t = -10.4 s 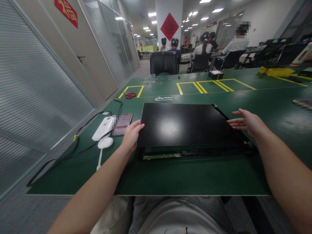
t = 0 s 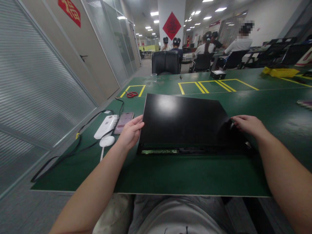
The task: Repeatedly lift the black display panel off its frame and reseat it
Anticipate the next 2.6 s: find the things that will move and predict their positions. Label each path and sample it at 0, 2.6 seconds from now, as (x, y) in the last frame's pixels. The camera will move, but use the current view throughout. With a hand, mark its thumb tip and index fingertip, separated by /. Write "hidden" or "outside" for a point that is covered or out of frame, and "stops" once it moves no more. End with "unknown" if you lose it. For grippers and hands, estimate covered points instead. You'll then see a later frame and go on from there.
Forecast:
black display panel: (186, 121) (264, 105)
left hand: (146, 125)/(148, 115) (143, 135)/(149, 127)
right hand: (231, 119)/(231, 121) (282, 110)/(290, 102)

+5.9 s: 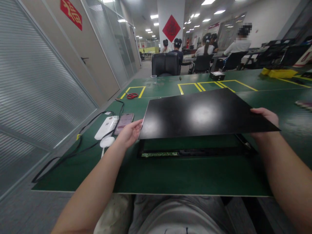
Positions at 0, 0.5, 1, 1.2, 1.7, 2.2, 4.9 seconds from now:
black display panel: (197, 115) (181, 120) (180, 122) (181, 122) (184, 124) (184, 125) (188, 128)
left hand: (141, 122)/(145, 121) (136, 122)/(137, 118) (134, 121)/(135, 117) (137, 122)/(136, 118) (141, 125)/(139, 121) (144, 126)/(141, 122) (149, 132)/(147, 128)

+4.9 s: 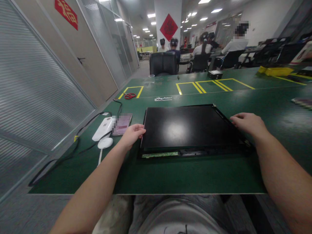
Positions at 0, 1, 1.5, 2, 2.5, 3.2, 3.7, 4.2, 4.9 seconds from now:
left hand: (148, 132)/(145, 128) (148, 131)/(146, 127) (147, 133)/(147, 132) (148, 135)/(147, 132) (153, 144)/(152, 135) (154, 151)/(155, 148) (153, 150)/(155, 147) (153, 150)/(156, 146) (151, 137)/(152, 134)
right hand: (231, 118)/(231, 121) (235, 128)/(225, 122) (235, 128)/(224, 123) (235, 128)/(225, 123) (235, 128)/(225, 123) (234, 128)/(225, 123) (234, 128)/(225, 123) (234, 128)/(224, 123) (230, 125)/(225, 123)

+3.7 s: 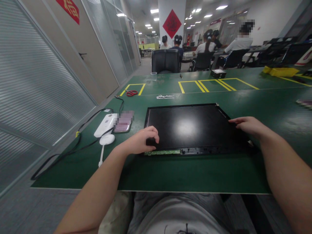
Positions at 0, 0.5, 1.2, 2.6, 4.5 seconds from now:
black display panel: (189, 126) (189, 126) (189, 126) (188, 125) (188, 119)
left hand: (155, 148)/(157, 145) (155, 148)/(158, 144) (153, 134)/(154, 132) (146, 126)/(143, 120) (148, 123)/(150, 113)
right hand: (237, 128)/(228, 123) (237, 128)/(227, 123) (233, 125)/(228, 123) (233, 125)/(229, 123) (231, 118)/(229, 119)

